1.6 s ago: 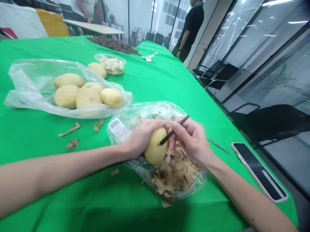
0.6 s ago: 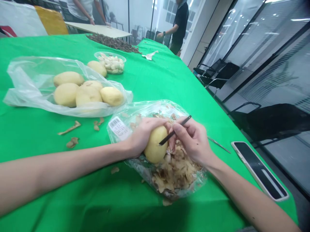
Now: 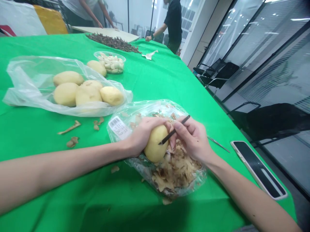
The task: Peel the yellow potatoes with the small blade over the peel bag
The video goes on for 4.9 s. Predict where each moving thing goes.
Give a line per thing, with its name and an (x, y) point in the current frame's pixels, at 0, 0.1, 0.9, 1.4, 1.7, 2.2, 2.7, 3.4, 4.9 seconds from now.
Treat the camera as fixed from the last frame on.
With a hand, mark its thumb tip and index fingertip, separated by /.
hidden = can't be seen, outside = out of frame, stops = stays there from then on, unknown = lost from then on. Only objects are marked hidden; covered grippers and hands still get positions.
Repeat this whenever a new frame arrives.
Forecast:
small dark blade: (175, 130) (175, 129) (174, 133) (173, 133) (175, 133) (171, 138) (175, 134) (171, 140) (173, 142)
right hand: (174, 123)/(172, 134) (175, 124)/(173, 132) (172, 129)/(171, 136) (172, 126)/(170, 134) (173, 128)/(171, 135) (167, 135)/(168, 145) (171, 129)/(171, 137) (165, 140)/(167, 149) (164, 143)/(167, 150)

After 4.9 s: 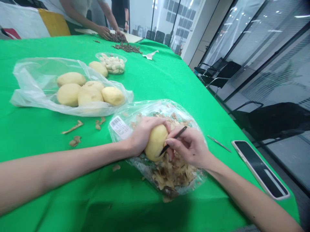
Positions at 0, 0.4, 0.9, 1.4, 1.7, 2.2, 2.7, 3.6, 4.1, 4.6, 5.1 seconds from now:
peeled yellow potato: (156, 143) (156, 141) (156, 139) (158, 141) (157, 137) (155, 136) (153, 133) (153, 131) (153, 132) (151, 126) (152, 125)
small dark blade: (173, 141) (169, 145) (183, 134) (175, 136) (184, 120) (187, 115) (183, 118) (172, 123) (175, 120) (178, 117) (176, 120)
left hand: (166, 120)/(169, 134) (164, 119)/(167, 131) (162, 116)/(167, 126) (161, 113)/(167, 126) (162, 110)/(164, 121) (159, 162)/(166, 116) (156, 155)/(158, 115) (155, 150)/(161, 113) (155, 153)/(161, 113) (155, 137)/(155, 108) (155, 137)/(155, 107)
right hand: (164, 142)/(167, 149) (162, 145)/(165, 151) (177, 128)/(183, 142) (174, 131)/(173, 137) (186, 112)/(181, 122) (188, 108)/(182, 115) (178, 117)/(177, 120) (174, 116)/(168, 125) (177, 113)/(173, 120) (177, 117)/(176, 117) (177, 117)/(177, 118)

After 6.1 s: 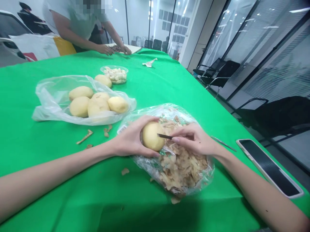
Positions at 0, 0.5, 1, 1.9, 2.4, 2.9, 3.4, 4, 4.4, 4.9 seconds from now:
small dark blade: (173, 138) (176, 138) (175, 140) (173, 142) (174, 143) (173, 143) (172, 143) (171, 144) (174, 144) (171, 144)
right hand: (172, 142)/(168, 144) (170, 142)/(172, 144) (169, 144)/(174, 147) (168, 144)/(169, 149) (168, 145)/(172, 150) (167, 147)/(169, 151) (167, 147)/(170, 152) (166, 148)/(169, 153) (168, 147)/(172, 153) (166, 148)/(169, 153)

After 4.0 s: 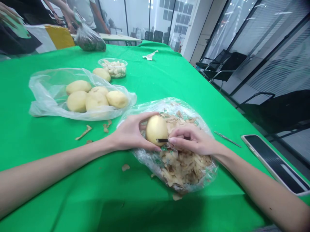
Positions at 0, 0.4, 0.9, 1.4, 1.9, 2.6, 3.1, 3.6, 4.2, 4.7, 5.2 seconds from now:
small dark blade: (173, 140) (175, 140) (172, 140) (171, 140) (172, 140) (173, 139) (172, 139) (175, 135) (191, 109) (172, 127) (177, 125)
left hand: (159, 151)/(162, 114) (159, 151)/(162, 114) (160, 151)/(162, 114) (160, 151)/(162, 114) (160, 151)/(161, 114) (160, 150)/(161, 114) (162, 150)/(162, 114) (161, 151)/(160, 114) (163, 155)/(161, 108) (161, 147)/(163, 118) (166, 151)/(165, 120)
right hand: (168, 144)/(171, 149) (170, 143)/(173, 149) (168, 144)/(170, 149) (166, 146)/(170, 150) (167, 145)/(169, 149) (167, 146)/(171, 149) (166, 145)/(171, 150) (168, 138)/(172, 146) (184, 110)/(184, 105) (173, 133)/(161, 132) (176, 131)/(164, 125)

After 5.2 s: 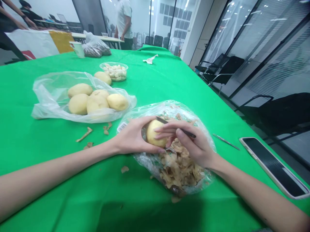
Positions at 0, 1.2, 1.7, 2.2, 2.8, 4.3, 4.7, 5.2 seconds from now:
peeled yellow potato: (157, 134) (157, 138) (158, 138) (157, 139) stops
small dark blade: (176, 128) (183, 114) (178, 119) (174, 122) (174, 123) (174, 124) (174, 125) (173, 126)
left hand: (165, 153)/(164, 123) (161, 163)/(165, 120) (161, 163)/(167, 121) (160, 163)/(167, 122) (161, 165)/(169, 123) stops
right hand: (175, 133)/(163, 128) (179, 114)/(175, 113) (177, 114)/(174, 121) (172, 117)/(172, 124) (171, 119)/(172, 125) (173, 120)/(174, 124) (173, 121)/(174, 124) (172, 123)/(172, 126)

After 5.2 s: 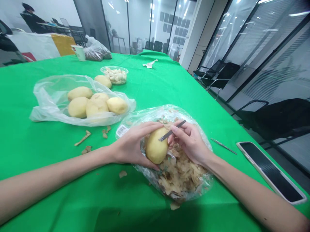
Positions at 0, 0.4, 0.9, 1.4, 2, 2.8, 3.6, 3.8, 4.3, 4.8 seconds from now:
small dark blade: (172, 131) (173, 130) (169, 136) (173, 129) (171, 133) stops
right hand: (171, 127)/(171, 131) (171, 126)/(172, 130) (168, 133)/(168, 135) (172, 125)/(173, 129) (169, 130)/(169, 134) (168, 132)/(169, 135) (167, 132)/(168, 135) (167, 134)/(168, 138) (166, 134)/(167, 139) (168, 130)/(169, 136)

